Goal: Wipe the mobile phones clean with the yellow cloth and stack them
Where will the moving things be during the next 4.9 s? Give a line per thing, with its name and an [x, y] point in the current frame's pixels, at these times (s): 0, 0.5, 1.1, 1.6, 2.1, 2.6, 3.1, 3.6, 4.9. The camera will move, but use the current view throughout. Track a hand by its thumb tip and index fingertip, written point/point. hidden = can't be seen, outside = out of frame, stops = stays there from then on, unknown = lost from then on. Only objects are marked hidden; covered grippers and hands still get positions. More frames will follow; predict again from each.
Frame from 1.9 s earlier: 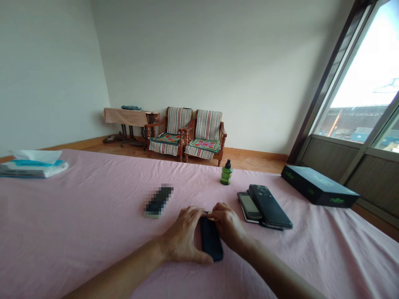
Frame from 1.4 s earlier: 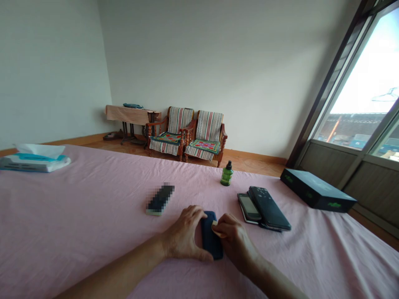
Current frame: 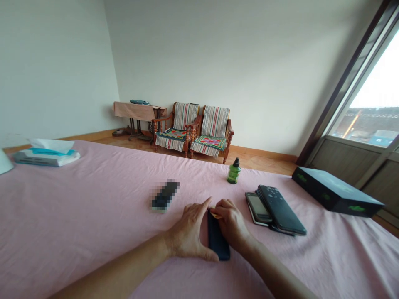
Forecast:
blue keypad phone: [218, 235] [218, 235] [217, 236] [217, 234] [219, 231] [218, 230] [219, 234] [217, 232] [221, 225]
yellow cloth: [216, 214] [216, 214] [219, 214] [216, 215] [223, 257] [220, 255] [224, 218] [228, 252] [222, 253]
left hand: [218, 261]/[214, 198] [216, 260]/[213, 198] [217, 262]/[212, 197] [217, 261]/[211, 195] [217, 261]/[219, 211] [217, 261]/[221, 224] [220, 267]/[220, 229] [220, 265]/[216, 232] [215, 254]/[216, 228]
right hand: [217, 214]/[209, 220] [221, 215]/[210, 218] [222, 214]/[213, 218] [218, 213]/[208, 217] [217, 255]/[209, 259] [217, 252]/[208, 255] [224, 216]/[215, 216] [230, 253]/[217, 248] [221, 251]/[215, 259]

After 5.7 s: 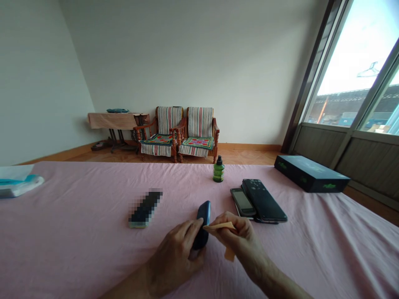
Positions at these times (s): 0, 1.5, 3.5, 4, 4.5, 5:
blue keypad phone: [202, 224] [206, 224] [242, 198] stops
yellow cloth: [226, 233] [244, 249] [275, 222] [274, 221] [268, 224] [266, 226]
left hand: [197, 247]/[208, 221] [205, 227]/[202, 221] [241, 189]/[237, 187] [237, 188]/[228, 183] unknown
right hand: [213, 226]/[211, 233] [235, 244]/[232, 248] [268, 214]/[263, 216] [267, 214]/[261, 216] [262, 219]/[257, 220] [259, 223]/[255, 222]

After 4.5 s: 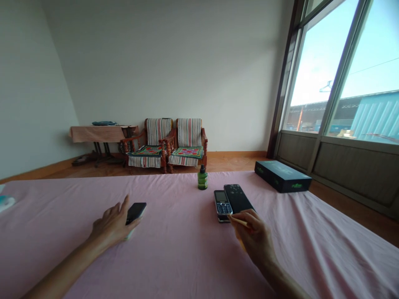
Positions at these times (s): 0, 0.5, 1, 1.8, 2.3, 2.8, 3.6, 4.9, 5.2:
black keypad phone: [130, 218] [130, 218] [173, 248] [183, 258] [177, 257] [176, 258] [174, 260] [181, 258] [180, 258]
yellow cloth: [239, 223] [238, 226] [238, 226] [208, 240] [188, 246] [184, 244] [184, 257] [190, 246] [185, 242]
right hand: [233, 219]/[231, 221] [231, 223]/[230, 224] [231, 225]/[230, 225] [210, 237]/[200, 240] [192, 245]/[182, 255] [187, 242]/[176, 254] [186, 247]/[179, 262] [190, 238]/[187, 251] [186, 236]/[183, 246]

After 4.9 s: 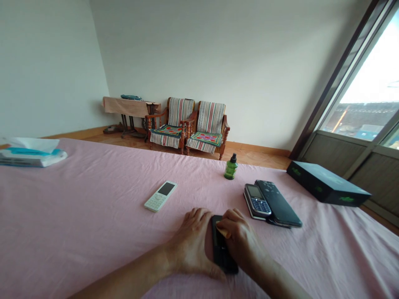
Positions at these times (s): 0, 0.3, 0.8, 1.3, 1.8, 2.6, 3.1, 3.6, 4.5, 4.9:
yellow cloth: [223, 232] [217, 226] [223, 224] [222, 224] [228, 222] [241, 241] [241, 240] [238, 240] [228, 243] [225, 229]
left hand: [224, 279]/[218, 227] [224, 278]/[218, 224] [226, 279]/[217, 219] [226, 280]/[215, 214] [226, 278]/[218, 213] [226, 276]/[218, 214] [227, 275]/[216, 214] [225, 275]/[216, 213] [226, 275]/[219, 216] [226, 273]/[219, 215]
right hand: [222, 224]/[219, 235] [217, 221]/[215, 230] [219, 220]/[214, 229] [219, 219]/[212, 228] [227, 217]/[218, 223] [240, 236]/[230, 246] [241, 238]/[230, 246] [241, 241]/[227, 248] [235, 241]/[226, 255] [230, 228]/[221, 239]

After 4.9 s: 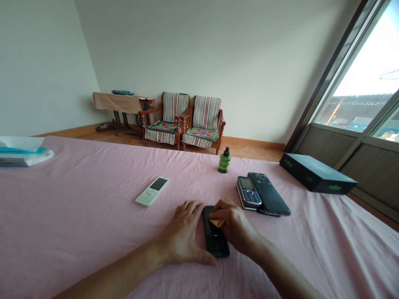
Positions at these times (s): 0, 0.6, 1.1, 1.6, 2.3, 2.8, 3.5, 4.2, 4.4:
yellow cloth: [216, 222] [215, 217] [214, 237] [216, 239] [221, 236] [224, 236] [219, 236] [218, 235] [223, 235]
right hand: [221, 221]/[212, 231] [219, 217]/[208, 224] [220, 235]/[206, 244] [226, 240]/[211, 252] [232, 235]/[216, 237] [229, 236]/[216, 244] [228, 238]/[217, 244] [224, 237]/[215, 245] [227, 239]/[217, 245]

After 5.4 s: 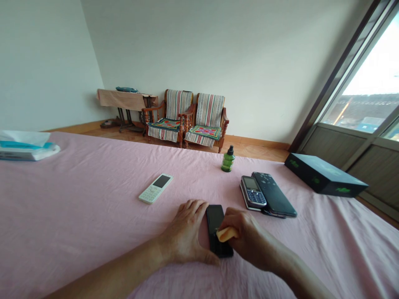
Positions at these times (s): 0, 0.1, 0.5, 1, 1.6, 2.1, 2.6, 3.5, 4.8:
yellow cloth: [227, 234] [217, 239] [232, 233] [233, 240] [222, 242] [222, 242] [228, 242] [230, 242] [235, 242]
right hand: [232, 238]/[222, 244] [224, 239]/[216, 250] [239, 236]/[227, 239] [242, 245]/[225, 250] [232, 246]/[222, 255] [230, 246]/[219, 253] [235, 249]/[221, 253] [236, 248]/[220, 255] [243, 244]/[229, 251]

